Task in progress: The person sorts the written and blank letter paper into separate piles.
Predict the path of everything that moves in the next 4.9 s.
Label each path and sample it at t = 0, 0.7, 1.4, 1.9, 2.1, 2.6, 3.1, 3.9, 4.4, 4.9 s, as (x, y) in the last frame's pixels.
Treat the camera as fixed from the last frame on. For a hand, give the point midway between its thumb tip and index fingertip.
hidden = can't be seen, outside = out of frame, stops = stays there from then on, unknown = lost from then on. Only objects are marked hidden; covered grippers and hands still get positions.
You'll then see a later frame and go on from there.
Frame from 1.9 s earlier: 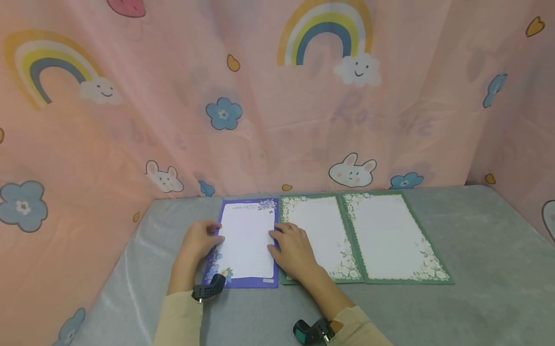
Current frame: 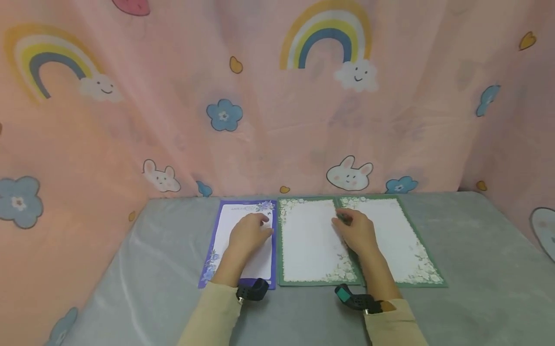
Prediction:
left hand: (278, 225) (278, 220) (285, 213) (292, 217) (293, 218) (293, 217) (291, 215) (291, 216) (298, 221) (299, 216)

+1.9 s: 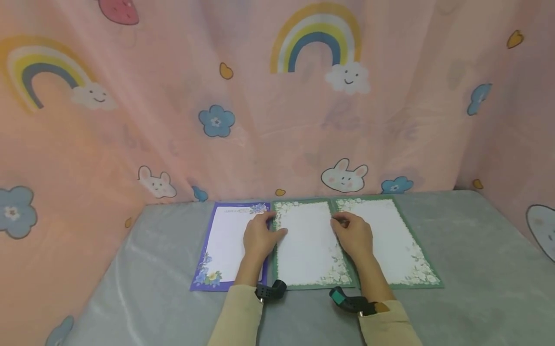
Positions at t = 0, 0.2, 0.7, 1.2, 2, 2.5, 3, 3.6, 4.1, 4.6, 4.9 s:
green-bordered blank letter paper: (308, 242) (307, 242) (307, 241) (308, 241) (307, 241) (308, 241) (308, 235) (310, 227) (322, 225) (332, 214) (333, 213)
left hand: (288, 220) (289, 220) (288, 220) (286, 218) (286, 219) (294, 224) (294, 218) (295, 209) (298, 209) (308, 207) (309, 205)
right hand: (340, 217) (338, 218) (335, 222) (337, 225) (337, 225) (337, 226) (338, 221) (347, 211) (359, 202) (370, 191) (372, 191)

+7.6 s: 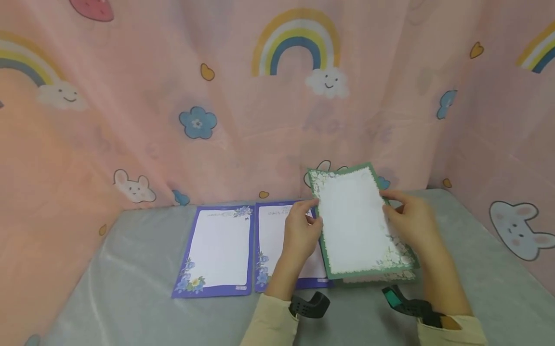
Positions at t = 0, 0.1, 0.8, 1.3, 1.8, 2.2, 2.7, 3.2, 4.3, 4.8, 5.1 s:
green-bordered blank letter paper: (356, 220) (355, 224) (356, 235) (357, 239) stops
left hand: (327, 210) (326, 212) (328, 227) (331, 230) (336, 235) (338, 235) stops
right hand: (388, 198) (386, 203) (384, 213) (388, 217) (392, 221) (393, 222) (392, 223) stops

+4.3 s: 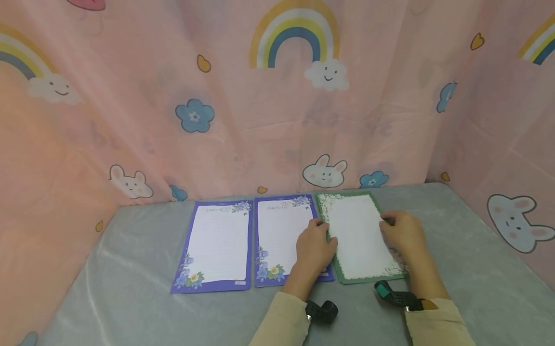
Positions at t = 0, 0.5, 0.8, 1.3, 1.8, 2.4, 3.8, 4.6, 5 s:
left hand: (338, 229) (338, 229) (339, 229) (340, 227) (338, 222) (334, 221) (269, 229) stops
right hand: (388, 219) (387, 217) (387, 217) (387, 218) (377, 210) (348, 211) (325, 224) stops

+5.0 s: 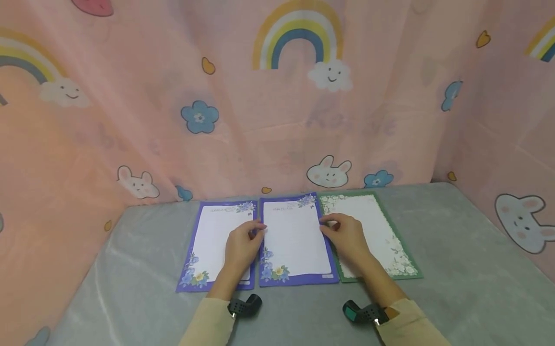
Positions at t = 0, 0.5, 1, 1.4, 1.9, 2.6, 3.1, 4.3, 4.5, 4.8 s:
purple-bordered written letter paper: (295, 238) (295, 242) (296, 243) (294, 238) (293, 233) (295, 230) (294, 230) (286, 222) stops
left hand: (272, 228) (273, 230) (274, 230) (272, 225) (270, 220) (272, 219) (270, 218) (257, 206) stops
right hand: (328, 223) (328, 222) (327, 221) (327, 218) (330, 216) (331, 214) (331, 213) (328, 204) stops

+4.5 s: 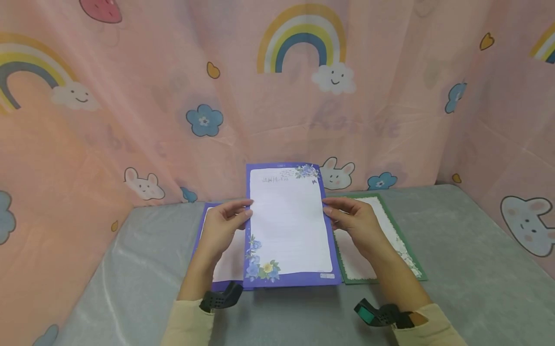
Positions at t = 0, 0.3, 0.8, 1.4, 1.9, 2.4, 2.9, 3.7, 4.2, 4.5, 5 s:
purple-bordered written letter paper: (288, 223) (286, 222) (275, 221) (245, 217) (224, 211) (222, 216) (224, 225) (229, 237) (231, 240) stops
left hand: (260, 207) (258, 206) (246, 203) (216, 196) (192, 192) (192, 196) (198, 204) (208, 214) (211, 219) (213, 220) (214, 223)
right hand: (331, 204) (330, 204) (321, 206) (294, 201) (272, 191) (269, 200) (267, 209) (269, 221) (270, 225) stops

